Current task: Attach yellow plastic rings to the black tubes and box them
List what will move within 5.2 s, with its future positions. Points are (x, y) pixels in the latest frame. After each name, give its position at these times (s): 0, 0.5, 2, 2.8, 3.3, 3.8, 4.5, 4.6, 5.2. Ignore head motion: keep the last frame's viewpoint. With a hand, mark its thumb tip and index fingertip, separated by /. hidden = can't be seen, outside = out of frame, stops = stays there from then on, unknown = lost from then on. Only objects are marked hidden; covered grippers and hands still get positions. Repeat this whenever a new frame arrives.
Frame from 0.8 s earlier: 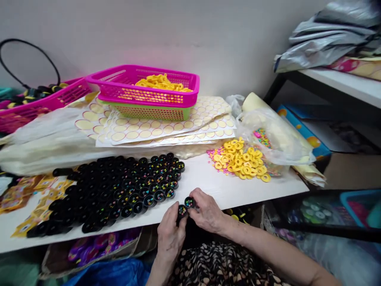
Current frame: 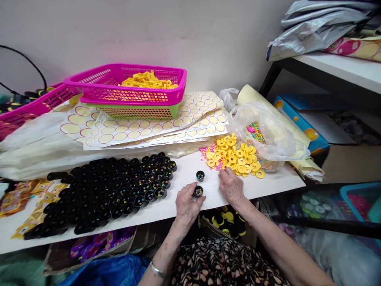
right hand: (223, 176)/(220, 176) (220, 177)/(217, 177) (237, 170)/(232, 169) (224, 185)/(222, 187) (221, 183)/(221, 185) (210, 190)/(207, 192) (200, 194)/(198, 196) (200, 194)/(197, 196) (239, 187)/(243, 181)

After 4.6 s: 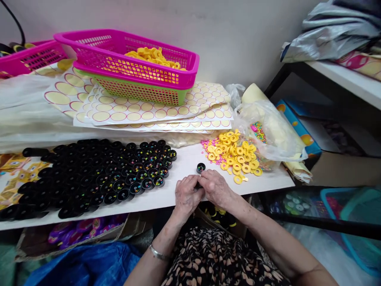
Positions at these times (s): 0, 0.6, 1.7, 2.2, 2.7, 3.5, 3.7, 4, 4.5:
black tube with colored beads: (198, 186) (200, 182) (203, 184) (203, 184) (203, 184) (205, 184) stops
yellow plastic ring with cap: (238, 180) (239, 178) (206, 195) (204, 190) (202, 184) stops
left hand: (201, 186)/(202, 181) (205, 187)/(200, 174) (204, 194)/(202, 193) (202, 192)/(199, 191) (195, 180)/(195, 180) (203, 179)/(204, 181) (203, 178)/(203, 184) (203, 178)/(201, 183) (205, 177)/(204, 181)
right hand: (201, 184)/(197, 186) (238, 181)/(242, 176) (204, 206)/(204, 196) (202, 197)/(201, 190) (203, 187)/(205, 186) (206, 179)/(202, 183) (205, 177)/(202, 183) (205, 178)/(202, 184) (209, 177)/(202, 182)

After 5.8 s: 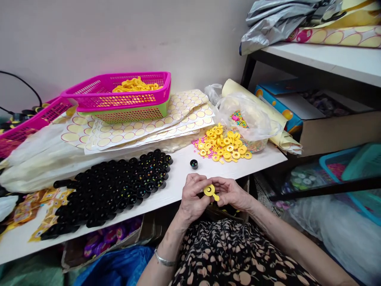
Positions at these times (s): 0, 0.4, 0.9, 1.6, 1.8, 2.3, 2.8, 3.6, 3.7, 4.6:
black tube with colored beads: (208, 194) (213, 198) (214, 201) (221, 204) (222, 205) hidden hidden hidden hidden hidden
yellow plastic ring with cap: (209, 190) (217, 197) (218, 200) (224, 204) (226, 205) hidden hidden hidden hidden hidden
yellow plastic ring with cap: hidden hidden hidden hidden hidden hidden hidden (214, 157) (215, 158) (209, 151)
left hand: (209, 194)/(213, 185) (223, 200)/(224, 192) (225, 203)/(224, 198) (230, 210)/(230, 206) (228, 208)/(231, 203) (191, 173)/(187, 163) (199, 168)/(195, 163) (202, 172)/(199, 166) (202, 173)/(199, 165) (210, 150)/(211, 151)
right hand: (218, 205)/(208, 183) (216, 206)/(208, 189) (216, 208)/(209, 192) (219, 213)/(216, 202) (221, 210)/(218, 203) (224, 203)/(221, 196) (228, 166)/(228, 170) (217, 160)/(218, 160) (217, 159)/(216, 156) (212, 150)/(212, 151)

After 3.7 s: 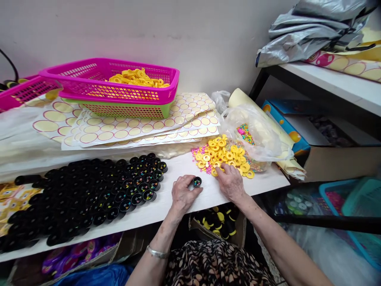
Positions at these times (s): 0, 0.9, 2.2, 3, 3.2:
yellow plastic ring with cap: (215, 172) (213, 168) (197, 180) stops
left hand: (200, 188)/(197, 179) (215, 167)/(215, 168) (195, 176)/(198, 181) (197, 175)/(199, 178) (198, 176)/(200, 179)
right hand: (218, 174)/(217, 171) (218, 168)/(216, 168) (195, 186)/(195, 179) (196, 174)/(194, 179) (197, 177)/(195, 181)

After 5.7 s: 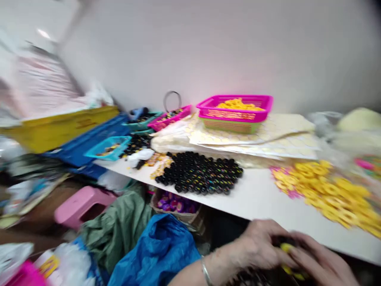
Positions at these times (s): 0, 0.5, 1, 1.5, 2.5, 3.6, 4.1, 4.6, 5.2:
black tube with colored beads: (285, 245) (310, 254) (337, 265) outside outside hidden hidden hidden hidden
yellow plastic ring with cap: (287, 249) (310, 251) (337, 264) (345, 285) (336, 285) hidden hidden hidden hidden
black tube with colored beads: hidden hidden hidden hidden hidden hidden (260, 177) (277, 190) (277, 190)
left hand: (302, 268)/(296, 240) (326, 283)/(325, 251) outside/(355, 269) outside outside (240, 173)/(236, 171) (263, 181)/(261, 174) (282, 197)/(278, 186) (282, 198)/(281, 189)

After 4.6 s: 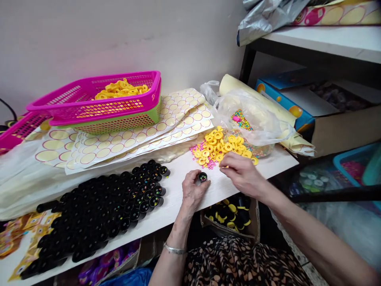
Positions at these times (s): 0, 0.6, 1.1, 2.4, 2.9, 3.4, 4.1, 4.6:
left hand: (207, 181)/(202, 172) (208, 182)/(204, 174) (209, 182)/(204, 173) (207, 184)/(205, 178) (205, 182)/(203, 176) (171, 186)/(172, 183) (178, 179)/(182, 180) (200, 179)/(204, 181)
right hand: (221, 169)/(218, 169) (214, 176)/(213, 178) (213, 176)/(215, 178) (212, 176)/(211, 179) (225, 153)/(221, 153) (241, 126)/(243, 124) (238, 127)/(239, 128) (209, 166)/(206, 168)

